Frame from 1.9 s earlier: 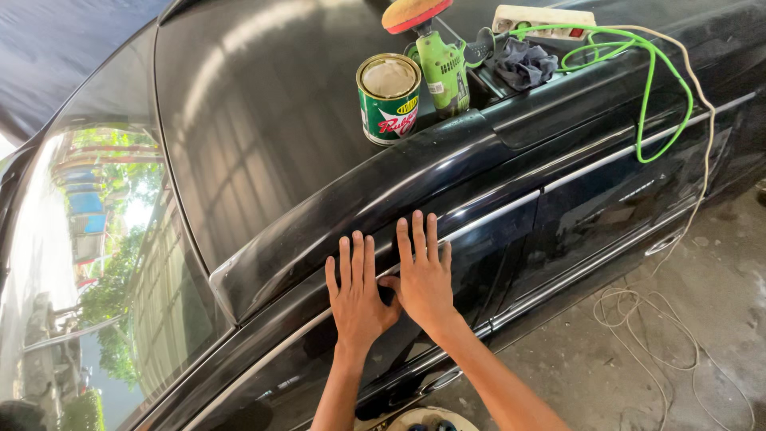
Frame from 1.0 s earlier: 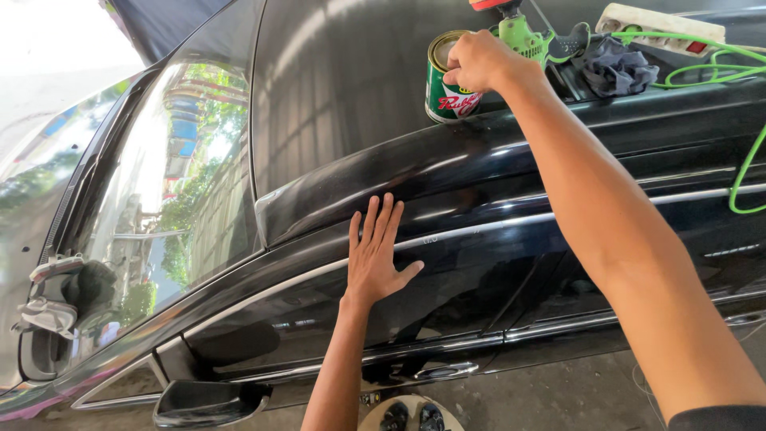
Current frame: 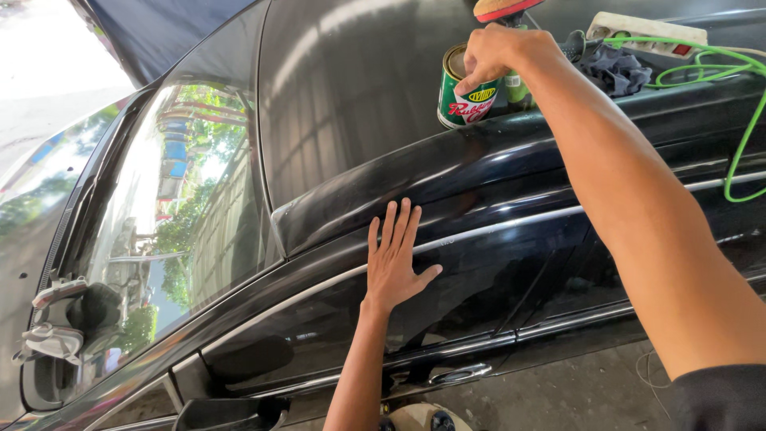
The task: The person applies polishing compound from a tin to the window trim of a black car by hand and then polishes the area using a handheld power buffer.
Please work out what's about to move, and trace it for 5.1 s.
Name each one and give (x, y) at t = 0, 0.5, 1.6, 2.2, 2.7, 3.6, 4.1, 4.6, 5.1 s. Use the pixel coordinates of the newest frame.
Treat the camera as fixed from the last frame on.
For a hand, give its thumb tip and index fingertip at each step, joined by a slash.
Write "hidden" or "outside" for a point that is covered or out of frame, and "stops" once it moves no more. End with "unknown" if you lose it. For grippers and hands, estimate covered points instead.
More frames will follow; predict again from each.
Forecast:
left hand: (439, 270)/(415, 208) (403, 263)/(397, 220) (275, 297)/(273, 276) (267, 297)/(265, 281) (272, 291)/(263, 280) (295, 286)/(277, 271) (275, 303)/(266, 284) (306, 298)/(291, 278) (311, 295)/(292, 276)
right hand: (461, 93)/(474, 72) (415, 257)/(421, 225) (297, 329)/(292, 285) (388, 248)/(418, 213) (367, 286)/(408, 246) (327, 307)/(339, 262) (287, 318)/(281, 281) (367, 300)/(374, 261) (402, 251)/(437, 217)

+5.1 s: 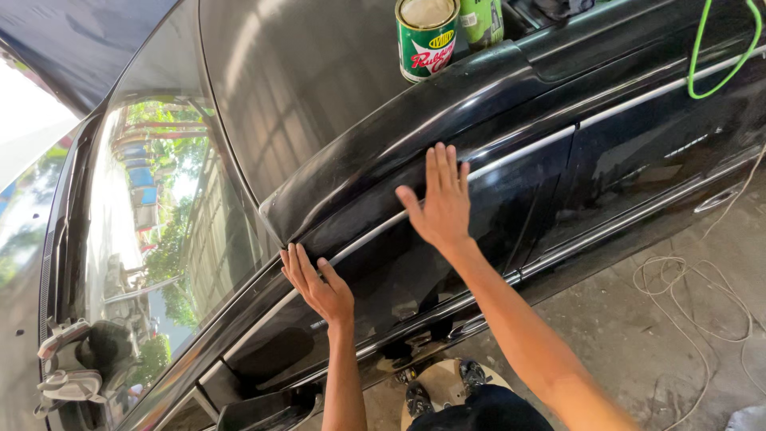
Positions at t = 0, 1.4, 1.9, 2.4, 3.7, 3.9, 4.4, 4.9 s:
green power buffer with red-rimmed pad: (481, 16) outside outside outside (476, 293) (467, 276) (440, 259) (441, 256)
left hand: (320, 259)/(297, 245) (496, 101)/(458, 51) (494, 95)/(456, 46) (539, 106)/(489, 33) (471, 317)/(457, 318) (457, 308)/(439, 294) (424, 294)/(398, 298) (423, 293)/(398, 298)
right hand: (400, 194)/(427, 153) (474, 29)/outside outside outside (501, 337)/(496, 290) (480, 303)/(480, 272) (457, 286)/(465, 261) (447, 284)/(462, 266)

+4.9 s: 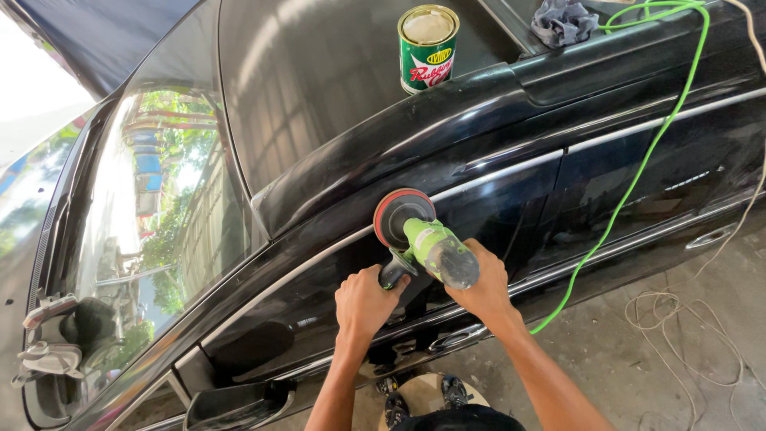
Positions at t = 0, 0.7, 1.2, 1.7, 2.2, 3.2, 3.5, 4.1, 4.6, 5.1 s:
green power buffer with red-rimmed pad: (429, 242) (390, 251) (432, 237) (478, 227) (477, 211) (411, 229) (392, 237) (356, 260) (347, 263) (399, 242)
left hand: (408, 278)/(383, 282) (374, 290)/(350, 296) (409, 279)/(381, 279) (449, 266)/(419, 264) (446, 243)/(426, 243) (377, 260)/(357, 258) (359, 269)/(335, 269) (327, 294)/(299, 293) (320, 298)/(291, 299) (371, 275)/(345, 285)
right hand: (432, 272)/(448, 257) (394, 286)/(403, 264) (437, 273)/(445, 260) (480, 260)/(487, 249) (476, 243)/(486, 230) (411, 260)/(422, 245) (392, 269)/(401, 257) (355, 289)/(382, 273) (351, 289)/(373, 279) (398, 274)/(408, 260)

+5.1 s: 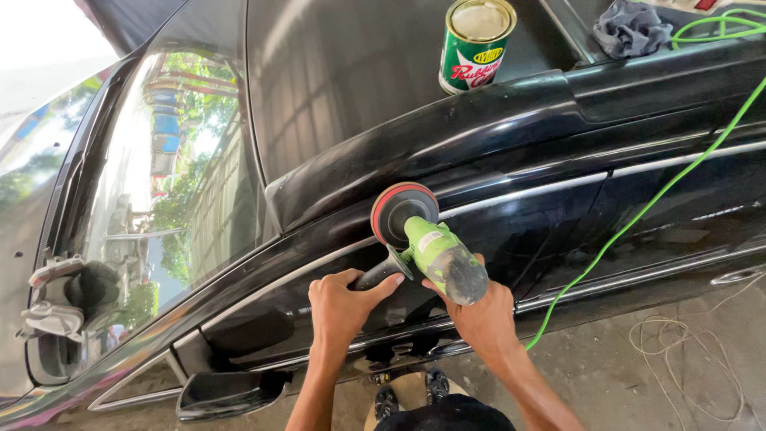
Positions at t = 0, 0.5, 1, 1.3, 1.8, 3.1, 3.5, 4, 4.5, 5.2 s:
green power buffer with red-rimmed pad: (432, 247) (481, 235) (410, 253) (387, 257) (367, 263) (314, 283) (300, 284) (364, 264) (401, 253) (452, 245)
left hand: (399, 279)/(369, 283) (442, 263)/(408, 269) (375, 285)/(348, 294) (351, 288)/(328, 299) (335, 294)/(307, 305) (290, 319)/(276, 324) (280, 321)/(269, 339) (336, 301)/(318, 322) (370, 288)/(339, 316) (416, 276)/(378, 303)
right hand: (428, 281)/(440, 267) (472, 276)/(481, 261) (410, 289)/(420, 277) (391, 291)/(402, 281) (367, 297)/(389, 288) (336, 315)/(349, 303) (327, 327)/(336, 294) (391, 313)/(402, 276) (427, 305)/(438, 269) (472, 292)/(488, 267)

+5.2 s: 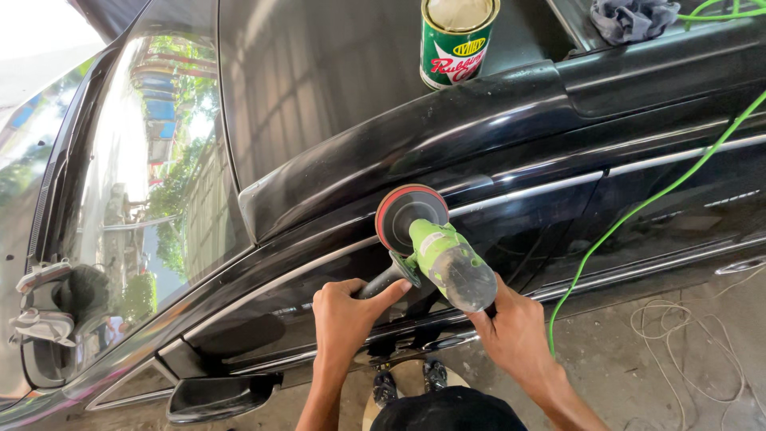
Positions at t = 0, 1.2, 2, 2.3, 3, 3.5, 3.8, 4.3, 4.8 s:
green power buffer with red-rimmed pad: (439, 249) (514, 242) (497, 256) (438, 266) (367, 285) (354, 288) (343, 289) (323, 297) (317, 302)
left hand: (402, 283)/(364, 311) (480, 274)/(437, 287) (453, 288)/(417, 300) (398, 301)/(369, 314) (333, 319)/(310, 330) (320, 323)/(302, 331) (311, 325)/(293, 335) (295, 333)/(282, 339) (293, 336)/(283, 344)
right hand: (461, 298)/(478, 270) (536, 295)/(548, 289) (509, 300)/(516, 293) (465, 310)/(471, 301) (397, 322)/(401, 291) (384, 328)/(384, 294) (377, 331)/(373, 296) (354, 336)/(353, 302) (344, 341)/(347, 306)

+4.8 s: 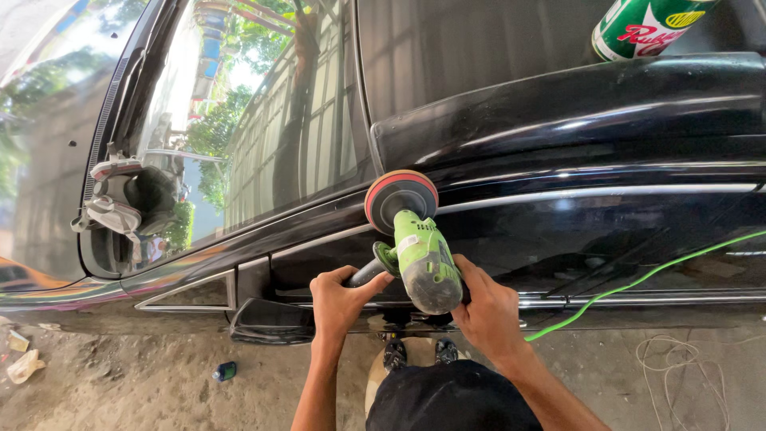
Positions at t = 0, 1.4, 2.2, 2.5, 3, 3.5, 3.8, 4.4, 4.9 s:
green power buffer with red-rimmed pad: (419, 247) (361, 258) (490, 242) (528, 240) (612, 241) (699, 255) (741, 259) (655, 235) (547, 214)
left hand: (387, 275)/(368, 281) (338, 291)/(331, 304) (457, 274)/(421, 284) (494, 270)/(453, 280) (590, 265)/(523, 256) (665, 274)/(594, 287) (706, 274)/(632, 280) (620, 260)/(558, 274) (514, 253)/(476, 288)
right hand: (443, 290)/(455, 256) (392, 301)/(402, 259) (521, 294)/(531, 256) (557, 288)/(566, 258) (620, 292)/(624, 292) (686, 306)/(689, 292) (723, 306)/(731, 290) (656, 284)/(664, 277) (578, 261)/(595, 239)

